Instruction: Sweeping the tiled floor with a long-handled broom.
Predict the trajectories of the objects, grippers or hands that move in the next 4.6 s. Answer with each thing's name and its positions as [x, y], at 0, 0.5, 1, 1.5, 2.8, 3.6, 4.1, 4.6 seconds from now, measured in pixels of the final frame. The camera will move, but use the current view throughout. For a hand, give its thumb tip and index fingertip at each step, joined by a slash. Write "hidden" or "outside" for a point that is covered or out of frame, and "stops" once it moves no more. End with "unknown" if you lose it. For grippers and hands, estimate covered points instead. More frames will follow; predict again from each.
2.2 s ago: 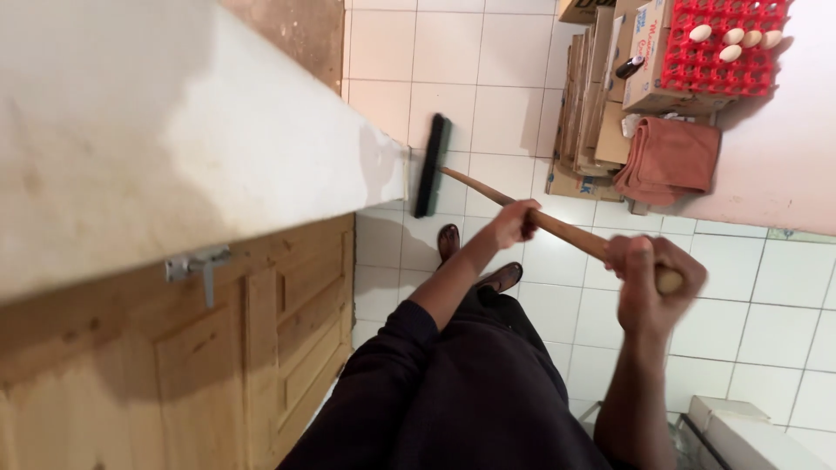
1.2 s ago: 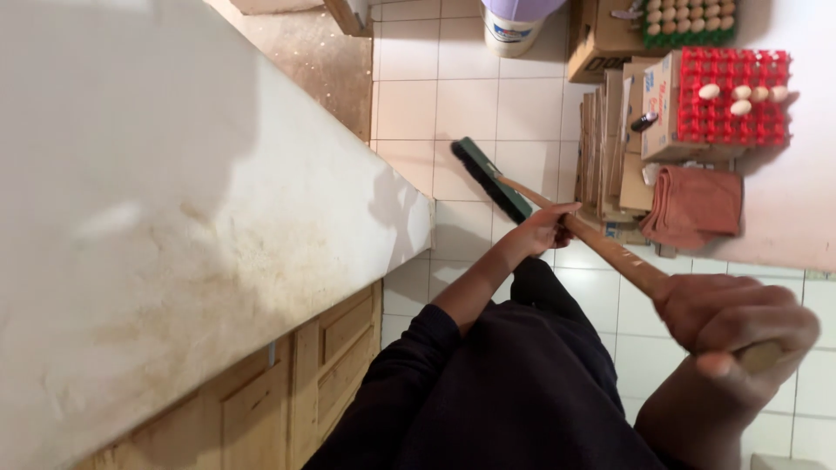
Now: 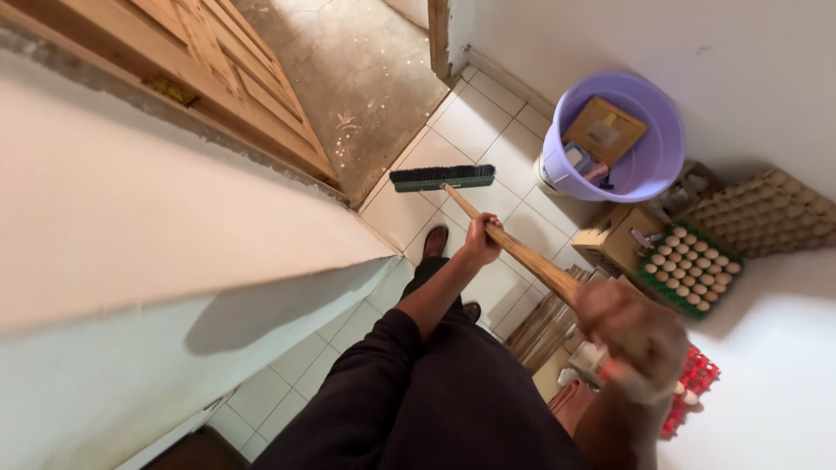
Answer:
long-handled broom: [478, 218] [434, 73] outside outside outside [394, 72] [369, 64] [434, 137]
left hand: [492, 213]/[489, 218] [457, 125]/[457, 130] outside outside [373, 15]/[373, 23] [438, 132]/[437, 139] [400, 120]/[405, 126] [456, 166]/[461, 172]
right hand: [625, 381]/[605, 353] outside outside outside outside outside outside/[423, 5] [506, 96]/[508, 121]

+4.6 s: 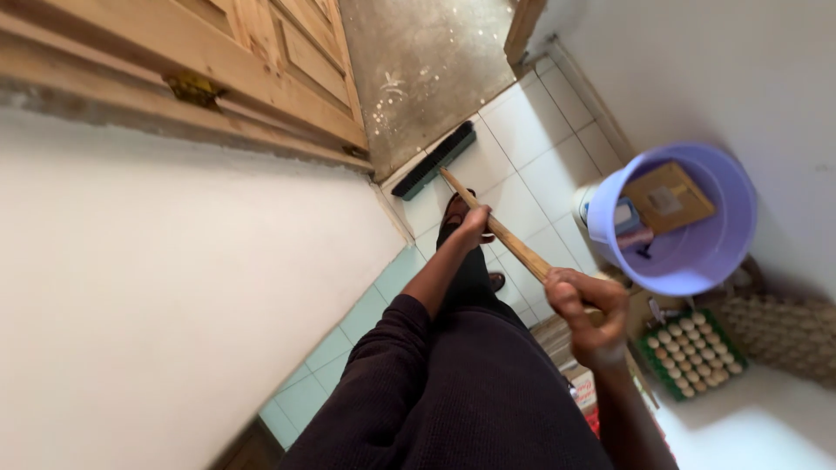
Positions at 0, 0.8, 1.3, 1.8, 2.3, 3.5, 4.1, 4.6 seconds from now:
long-handled broom: [473, 205] [471, 240] [509, 280] [535, 284] [513, 146] [604, 81] [625, 150] [627, 125]
left hand: [490, 208]/[492, 216] [490, 238]/[491, 249] [528, 289]/[520, 298] [549, 282]/[540, 288] [512, 156]/[509, 166] [584, 136]/[575, 143] [577, 202]/[569, 212] [573, 172]/[559, 179]
right hand: [561, 282]/[553, 305] [564, 378]/[559, 393] [603, 443]/[595, 461] outside [604, 240]/[595, 267] [773, 154]/[735, 179] [750, 246]/[697, 255] [739, 220]/[677, 239]

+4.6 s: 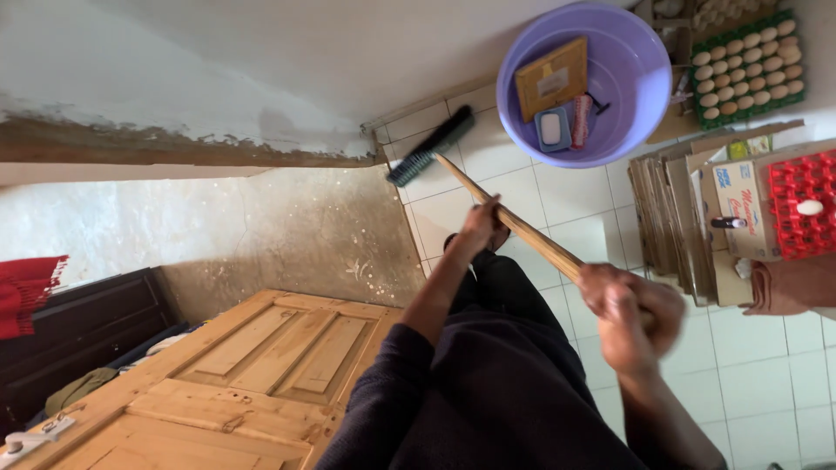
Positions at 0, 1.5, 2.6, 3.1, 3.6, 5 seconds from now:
long-handled broom: [478, 193] [449, 210] [567, 325] [539, 310] [561, 341] [553, 410]
left hand: [497, 196]/[500, 212] [471, 237]/[470, 241] [604, 373]/[595, 378] [580, 372]/[567, 371] [578, 385]/[566, 389] [534, 339]/[533, 336]
right hand: [622, 291]/[617, 323] [524, 370]/[508, 380] outside outside [593, 432]/[591, 448] outside

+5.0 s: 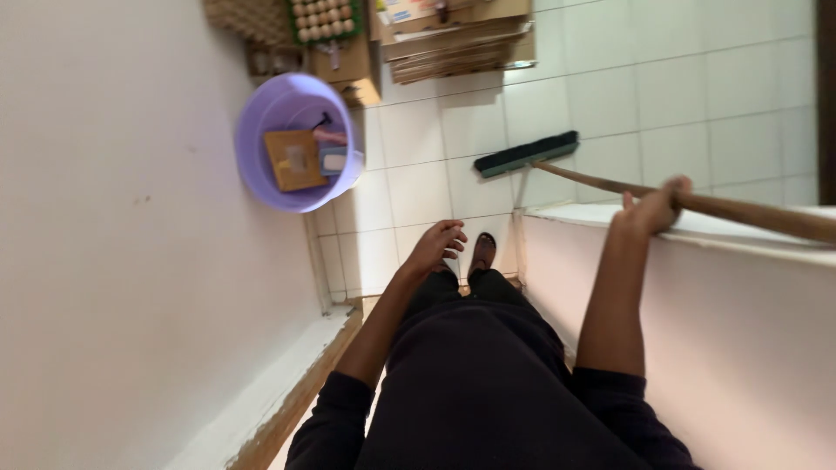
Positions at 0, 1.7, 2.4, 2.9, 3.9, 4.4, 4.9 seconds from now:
long-handled broom: [614, 187] [489, 162] stops
purple plastic basin with small items: [298, 142] [306, 140] [343, 244] [344, 255] [341, 295] [315, 292] [315, 282]
white plastic bucket: hidden hidden [314, 150] [329, 167] [320, 249] hidden hidden
left hand: [454, 229]/[461, 225] [348, 186]/[355, 192] [395, 282]/[394, 287] [397, 299]/[397, 302] [403, 325]/[404, 326] [388, 303]/[389, 303] [381, 289]/[397, 279]
right hand: [677, 182]/[680, 179] [362, 112]/[365, 118] [353, 143]/[355, 138] [374, 175]/[373, 174] [369, 221]/[370, 226] [362, 226]/[364, 231] [375, 185]/[373, 185]

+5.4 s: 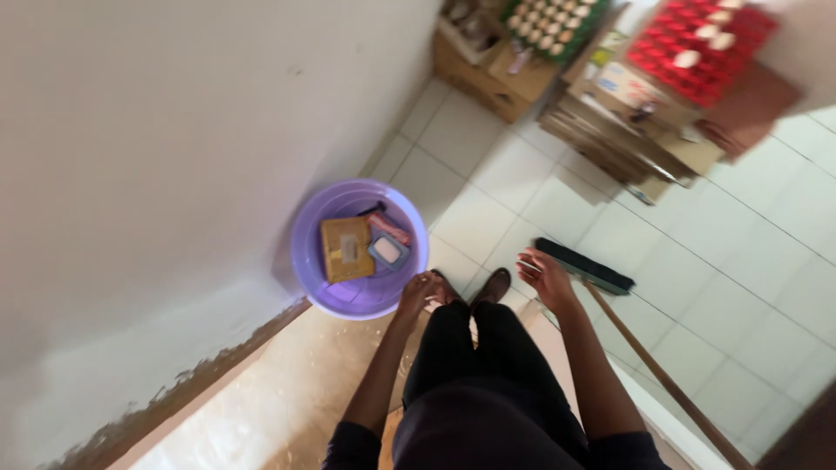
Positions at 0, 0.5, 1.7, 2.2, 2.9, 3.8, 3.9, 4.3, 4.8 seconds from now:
long-handled broom: [640, 350] [640, 350] [686, 405] [703, 370] [534, 259] [503, 190] [517, 200] [551, 195] [470, 154]
left hand: [431, 279]/[433, 277] [545, 262]/[553, 270] [622, 337]/[623, 342] [605, 331]/[608, 332] [538, 241]/[550, 272] [493, 176]/[497, 183] [527, 184]/[528, 194] [570, 184]/[571, 190] [471, 134]/[478, 141]
right hand: [536, 255]/[526, 250] [643, 288]/[619, 295] outside outside [618, 391]/[635, 369] [568, 151]/[577, 169] [621, 165]/[621, 187] [687, 224]/[704, 220] [531, 76]/[545, 92]

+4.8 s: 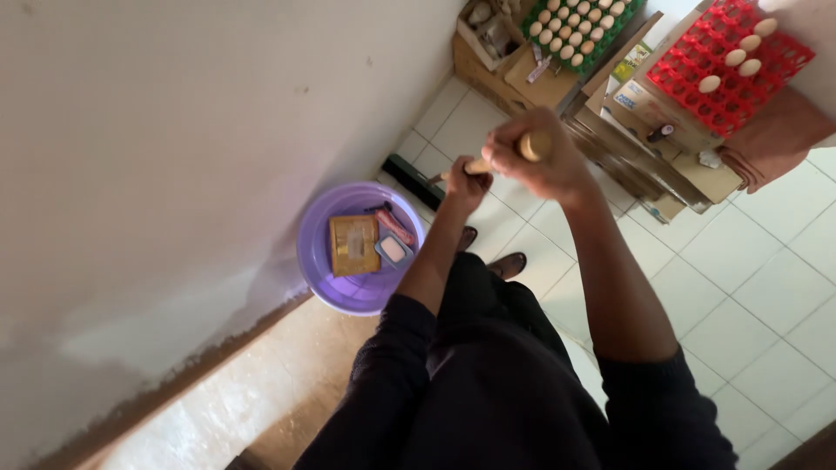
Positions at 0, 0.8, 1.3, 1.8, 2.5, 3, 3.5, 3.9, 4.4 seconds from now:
long-handled broom: [470, 168] [508, 163] [506, 170] [523, 191] [511, 195] [538, 219] [482, 173] [503, 192] [480, 149]
left hand: [469, 153]/[475, 161] [522, 174]/[518, 182] [517, 180]/[512, 190] [537, 205]/[532, 216] [522, 207]/[515, 217] [548, 234]/[545, 244] [481, 167]/[480, 175] [505, 196]/[504, 203] [487, 145]/[485, 155]
right hand: [490, 151]/[504, 164] [609, 199]/[598, 214] [602, 193]/[574, 220] [635, 260]/[611, 287] [569, 236]/[549, 245] [573, 293]/[575, 318] [519, 191]/[517, 208] [525, 239]/[539, 261] [515, 124]/[522, 153]

